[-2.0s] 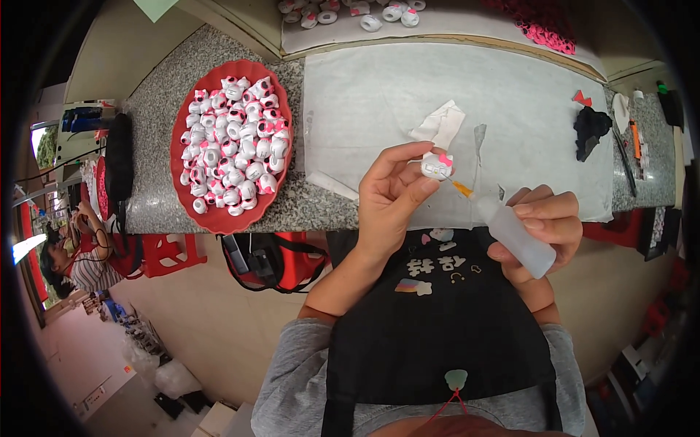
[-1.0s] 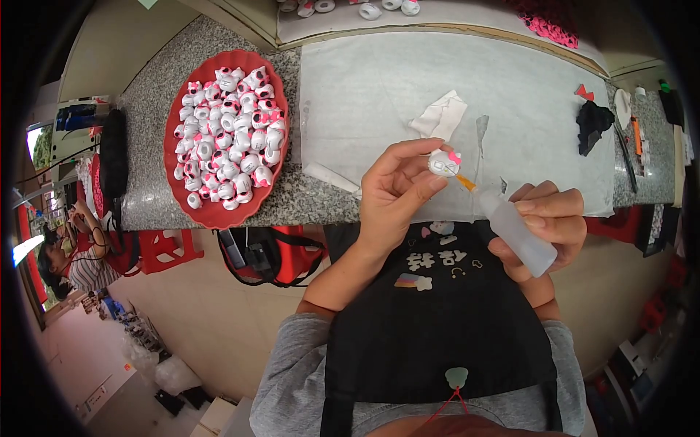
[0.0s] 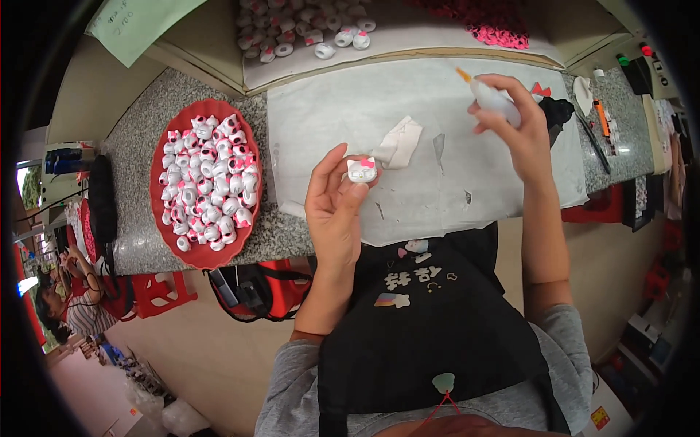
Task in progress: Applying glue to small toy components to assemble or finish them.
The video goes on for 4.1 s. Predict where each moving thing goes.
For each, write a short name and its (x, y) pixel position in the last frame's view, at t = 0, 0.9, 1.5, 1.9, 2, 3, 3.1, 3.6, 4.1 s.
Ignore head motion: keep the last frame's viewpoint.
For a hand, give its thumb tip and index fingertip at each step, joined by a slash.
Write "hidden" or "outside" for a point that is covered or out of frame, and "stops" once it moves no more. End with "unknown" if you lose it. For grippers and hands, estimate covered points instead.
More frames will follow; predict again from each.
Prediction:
glue bottle with orange nozzle: (494, 103) (443, 5) (485, 89) (479, 181) (473, 185) (457, 196) stops
white toy cat head: (362, 169) (370, 163) (384, 172) (410, 180) (413, 185) (417, 203) (418, 202) (421, 205) (417, 197)
pink toy sunglasses: hidden hidden (436, 96) (422, 194) (416, 196) (424, 211) (419, 212) (421, 214) (416, 207)
left hand: (365, 184)/(348, 151) (371, 177)/(359, 146) (384, 187)/(371, 153) (407, 198)/(403, 165) (409, 202)/(407, 171) (409, 218)/(409, 199) (411, 218)/(410, 200) (413, 219)/(414, 198) (413, 214)/(409, 188)
right hand: (487, 110)/(496, 95) (436, 15)/outside (455, 94)/(456, 93) (438, 192)/(443, 185) (433, 197)/(437, 190) (420, 219)/(417, 187) (421, 219)/(419, 190) (424, 221)/(425, 192) (426, 212)/(419, 185)

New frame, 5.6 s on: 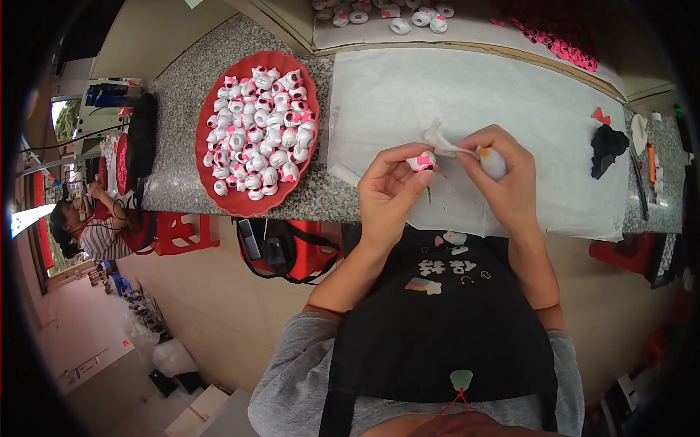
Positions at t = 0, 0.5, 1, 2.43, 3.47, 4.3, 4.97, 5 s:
glue bottle with orange nozzle: (492, 163) (556, 167) (551, 171) (515, 232) (519, 224) (506, 26) (513, 178) (514, 177)
white tissue: (441, 139) (505, 161) (531, 137) stops
white toy cat head: (421, 162) (291, 122) hidden hidden hidden hidden hidden hidden
white toy cat head: (439, 25) (439, 25) hidden (445, 163) (452, 166) stops
left hand: (429, 176)/(420, 147) (316, 128)/(303, 112) (439, 29)/(446, 18) (446, 179)/(437, 139) (452, 183)/(449, 150) unknown
right hand: (467, 157)/(470, 146) (528, 158)/(531, 144) (543, 176)/(551, 153) (489, 244)/(531, 226) (489, 240)/(536, 217) (503, 33)/(510, 27) (474, 186)/(481, 181) (474, 186)/(481, 181)

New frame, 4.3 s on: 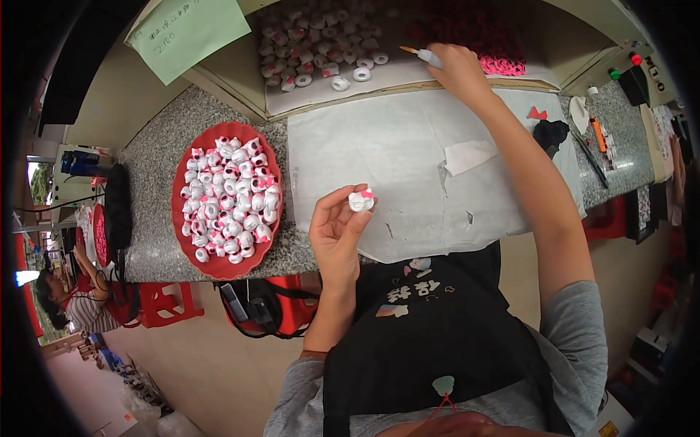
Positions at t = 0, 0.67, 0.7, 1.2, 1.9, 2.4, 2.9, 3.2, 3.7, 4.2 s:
glue bottle with orange nozzle: (431, 58) (456, 197) (457, 196) (442, 212) (445, 213) (476, 167) (442, 229) (449, 234) (528, 161) (485, 192)
white tissue: (468, 156) (468, 156) (468, 156) (468, 156) (468, 156) (461, 156) (408, 201) (423, 194) (483, 149) (483, 149)
white toy cat head: (401, 202) (402, 204) (404, 204) (403, 213) (407, 216) (401, 205) (396, 206) (402, 210) (247, 182) hidden
right hand: (429, 66)/(435, 58) (423, 213)/(429, 207) (423, 213)/(429, 208) (413, 227)/(411, 206) (416, 227)/(409, 204) (471, 170)/(471, 155) (421, 214)/(422, 207) (427, 214)/(428, 208) (510, 160)/(516, 140) (477, 203)/(484, 172)

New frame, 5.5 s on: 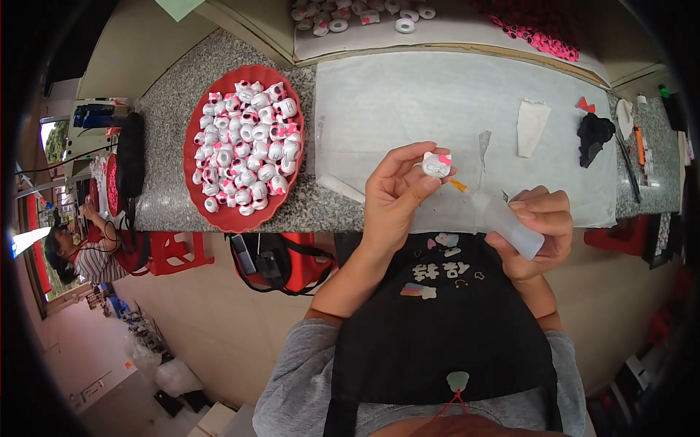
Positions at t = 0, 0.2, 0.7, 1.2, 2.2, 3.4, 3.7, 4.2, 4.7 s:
glue bottle with orange nozzle: (509, 225) (511, 227) (511, 230) (511, 231) (494, 6) (492, 187) (486, 193) (491, 191) (500, 190)
white toy cat head: (436, 164) (435, 164) (442, 167) (443, 170) (396, 149) (440, 178) (447, 191) (453, 187) (460, 194)
pink toy sunglasses: hidden hidden hidden hidden hidden (442, 187) (447, 200) (454, 198) (463, 203)
left hand: (437, 181)/(431, 146) (436, 180)/(429, 144) (442, 187)/(436, 149) (444, 187)/(439, 152) (399, 164)/(389, 132) (439, 195)/(438, 162) (437, 204)/(440, 177) (444, 204)/(449, 178) (443, 203)/(451, 180)
right hand: (478, 236)/(523, 217) (481, 237)/(525, 220) (487, 241)/(526, 224) (486, 242)/(524, 222) (494, 15)/outside (455, 189)/(466, 168) (448, 209)/(449, 177) (456, 204)/(454, 175) (462, 205)/(461, 179)

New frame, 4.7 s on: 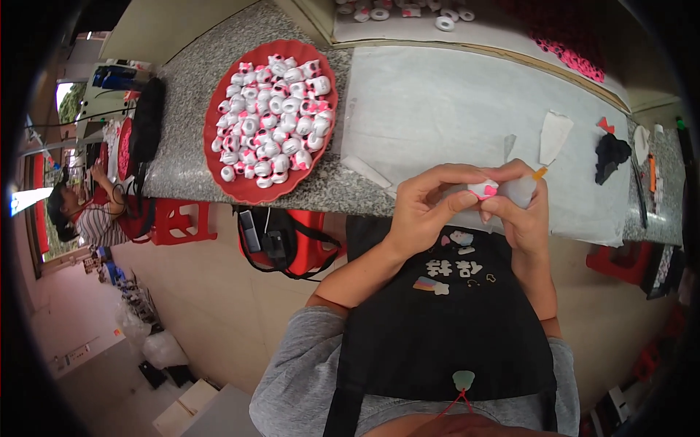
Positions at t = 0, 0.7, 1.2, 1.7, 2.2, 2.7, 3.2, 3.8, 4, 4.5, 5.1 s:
glue bottle with orange nozzle: (521, 190) (527, 166) (572, 171) (531, 230) (521, 232) (523, 231) (522, 233) (562, 54) (527, 9) (559, 87) (524, 176)
white toy cat head: (444, 23) (446, 20) (467, 115) (452, 155) (446, 158) (454, 163) (456, 163) (424, 135) (428, 137) (441, 142) (472, 167)
pink toy sunglasses: hidden hidden hidden hidden hidden hidden hidden hidden hidden (515, 80) (473, 177)
left hand: (466, 195)/(476, 174) (440, 29)/(441, 12) (468, 129)/(470, 109) (453, 173)/(442, 136) (449, 176)/(438, 138) (456, 181)/(447, 143) (459, 182)/(454, 148) (422, 153)/(410, 120) (427, 155)/(415, 122) (440, 159)/(430, 126) (462, 182)/(467, 153)
right hand: (484, 199)/(484, 176) (520, 180)/(521, 150) (565, 183)/(572, 158) (501, 243)/(545, 221) (491, 241)/(533, 225) (495, 239)/(535, 223) (492, 241)/(532, 224) (546, 58)/(545, 44) (525, 16)/(527, 6) (527, 85)/(530, 81) (488, 182)/(495, 175)

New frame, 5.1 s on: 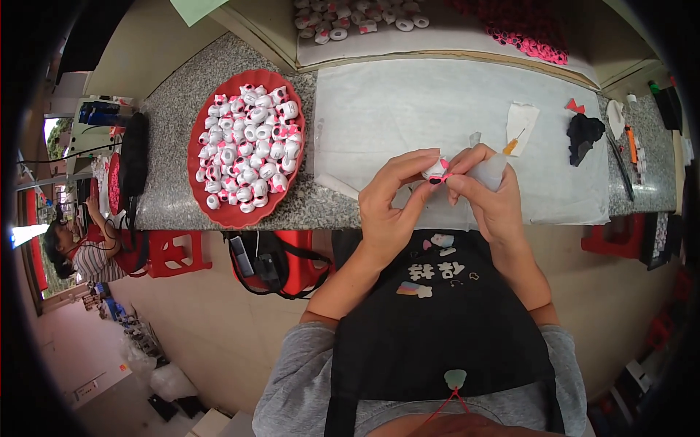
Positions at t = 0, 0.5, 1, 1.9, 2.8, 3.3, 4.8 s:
glue bottle with orange nozzle: (490, 170) (478, 188) (487, 183) (524, 159) (486, 204) (550, 80) (513, 133)
white tissue: (522, 126) (522, 126) (522, 126) (522, 126) (451, 176) (511, 142) hidden
white toy cat head: (435, 169) (440, 182) (447, 183) (436, 175) (441, 179) (275, 140) hidden
pink toy sunglasses: (439, 179) (440, 191) (447, 192) (440, 184) hidden hidden hidden
left hand: (431, 185)/(430, 157) (432, 196)/(434, 169) (438, 196)/(443, 173) (435, 187)/(430, 163) (446, 191)/(445, 168) (290, 143)/(277, 128) (418, 141)/(415, 118)
right hand: (454, 181)/(461, 173) (445, 200)/(444, 171) (450, 199)/(451, 172) (492, 159)/(491, 133) (473, 189)/(471, 179) (540, 82)/(536, 63) (510, 143)/(508, 119)

